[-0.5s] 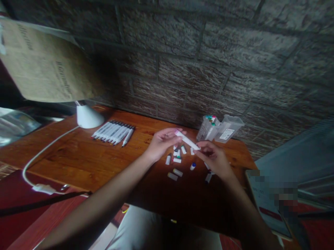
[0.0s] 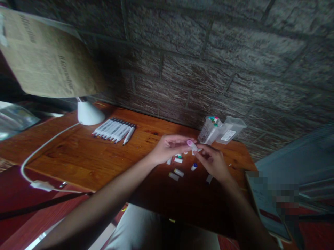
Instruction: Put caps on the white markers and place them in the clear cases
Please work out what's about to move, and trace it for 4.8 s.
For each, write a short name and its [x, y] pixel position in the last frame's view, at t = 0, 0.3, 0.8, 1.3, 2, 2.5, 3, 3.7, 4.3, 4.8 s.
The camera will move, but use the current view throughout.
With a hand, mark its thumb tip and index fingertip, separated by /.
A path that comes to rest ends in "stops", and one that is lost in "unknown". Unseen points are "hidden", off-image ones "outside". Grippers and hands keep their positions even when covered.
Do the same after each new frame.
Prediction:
white marker with pink caps: [193, 146] [192, 144] [188, 140] [187, 139] [190, 144] [251, 118] [227, 114] [216, 126] stops
left hand: [191, 150]/[193, 140] [188, 143]/[189, 135] [189, 144]/[190, 136] [186, 137]/[190, 130] [188, 139]/[193, 136] [182, 133]/[185, 136] [183, 136]/[184, 141] [182, 137]/[184, 138] stops
right hand: [196, 153]/[194, 148] [196, 156]/[193, 151] [194, 155]/[191, 147] [194, 155]/[192, 149] [191, 158]/[189, 153] [239, 120]/[240, 118] [220, 116]/[223, 112] [216, 119]/[214, 120] [217, 120]/[212, 120] [217, 122]/[213, 121]

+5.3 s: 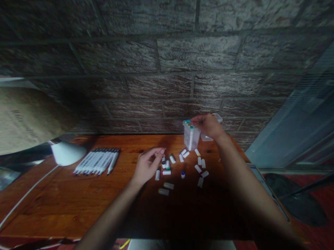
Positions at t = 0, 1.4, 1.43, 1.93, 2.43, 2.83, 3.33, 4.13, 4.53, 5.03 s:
white marker with green tips: [112, 162] hidden hidden hidden [155, 149] [172, 161] [184, 163] [173, 170] [162, 151] [153, 148]
left hand: [163, 153]/[165, 151] [131, 151]/[126, 151] [128, 152]/[122, 152] [126, 158]/[128, 156] [154, 150]/[155, 147] [167, 154]/[176, 155] [153, 144]/[177, 153] [173, 169]/[177, 161] [159, 149]/[165, 147] [154, 147]/[154, 144]
right hand: [193, 122]/[190, 122] [191, 147]/[194, 157] [191, 147]/[194, 157] [191, 147]/[193, 156] [184, 152]/[186, 158] [177, 150]/[176, 158] [186, 146]/[184, 155] [177, 156]/[173, 160] [175, 164]/[174, 170] [176, 166]/[169, 168]

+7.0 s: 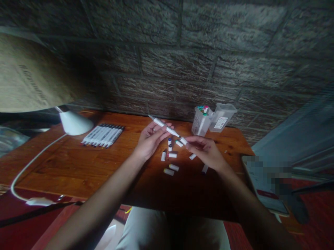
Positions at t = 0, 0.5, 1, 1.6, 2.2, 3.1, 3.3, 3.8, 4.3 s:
white marker with green tips: [164, 126] [172, 132] [174, 136] [186, 137] [185, 137] [171, 131] [172, 132] [176, 136] [183, 136]
left hand: [168, 129]/[166, 124] [176, 138]/[176, 131] [174, 133]/[178, 132] [175, 132]/[177, 134] [181, 139]/[183, 139] [169, 127]/[170, 128] [169, 128]/[171, 128] [175, 135]/[176, 135] [179, 136]/[180, 136]

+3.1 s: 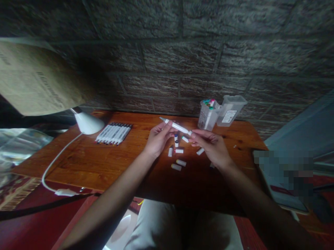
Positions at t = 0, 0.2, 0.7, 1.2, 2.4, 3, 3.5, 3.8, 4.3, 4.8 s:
white marker with green tips: [176, 126] [177, 127] [182, 132] [189, 131] [204, 126] [200, 134] [198, 134] [203, 132] [208, 131] [206, 146]
white cap with green end: [192, 134] [191, 137] [193, 140] hidden [199, 141] [194, 144] [197, 148] [197, 145] [195, 138] [182, 130]
left hand: [174, 123]/[175, 124] [174, 123]/[176, 124] [181, 130]/[182, 130] [184, 131]/[186, 132] [187, 135]/[186, 142] [181, 131]/[182, 137] [184, 133]/[184, 139] [186, 137]/[187, 141] [192, 144]/[195, 140] [184, 134]/[186, 127]
right hand: [191, 136]/[190, 132] [192, 134]/[189, 135] [193, 134]/[193, 147] [193, 133]/[185, 139] [201, 128]/[201, 126] [194, 135]/[198, 144] [193, 137]/[195, 138] [196, 134]/[198, 140] [205, 127]/[198, 132] [201, 139]/[196, 142]

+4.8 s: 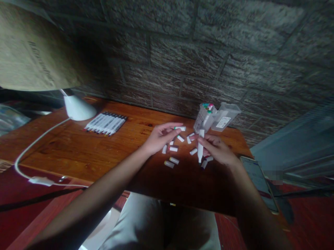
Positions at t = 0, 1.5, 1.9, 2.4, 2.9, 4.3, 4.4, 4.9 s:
white marker with green tips: [201, 147] [207, 145] [206, 134] [208, 140] [209, 139] [179, 118] [180, 119] [187, 130]
white cap with green end: [181, 128] [185, 137] [187, 137] [191, 147] [188, 136] [164, 116] [165, 117] [174, 129]
white cap with green end: [181, 138] [181, 138] [181, 138] [181, 138] [181, 138] [214, 123] [210, 123] [206, 132]
left hand: [182, 132]/[184, 126] [183, 137]/[184, 134] [185, 141]/[186, 135] [190, 153]/[192, 145] [185, 137]/[188, 133] [164, 113]/[164, 119] [165, 114]/[165, 118] [174, 125]/[175, 130]
right hand: [198, 139]/[191, 142] [199, 139]/[194, 136] [202, 129]/[200, 144] [202, 132]/[206, 146] [201, 130]/[202, 145] [210, 126]/[214, 121] [208, 128]/[212, 123] [203, 130]/[206, 140]

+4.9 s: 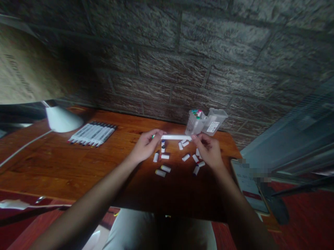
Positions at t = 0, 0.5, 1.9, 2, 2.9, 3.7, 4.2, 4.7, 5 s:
white marker with green tips: [176, 138] [179, 148] [179, 139] [179, 139] [174, 143] [202, 113] [196, 122] [194, 123] hidden
white cap with green end: [163, 137] [162, 149] [160, 142] [161, 142] [164, 134] [208, 102] [201, 111] [197, 112] hidden
white cap with green end: [194, 138] hidden [197, 136] [198, 136] [182, 153] hidden hidden hidden hidden
left hand: [163, 133]/[165, 138] [175, 153]/[168, 156] [171, 145]/[171, 138] [171, 144]/[171, 138] [169, 138]/[168, 130] [164, 134]/[169, 132] [164, 134]/[169, 131] [155, 129]/[158, 127] [137, 130]/[132, 128]
right hand: [192, 137]/[196, 146] [192, 141]/[196, 154] [196, 138]/[194, 133] [197, 136]/[195, 132] [177, 152]/[177, 149] [203, 110]/[206, 110] [198, 113]/[199, 118] [205, 112]/[203, 114] [201, 125]/[197, 130]

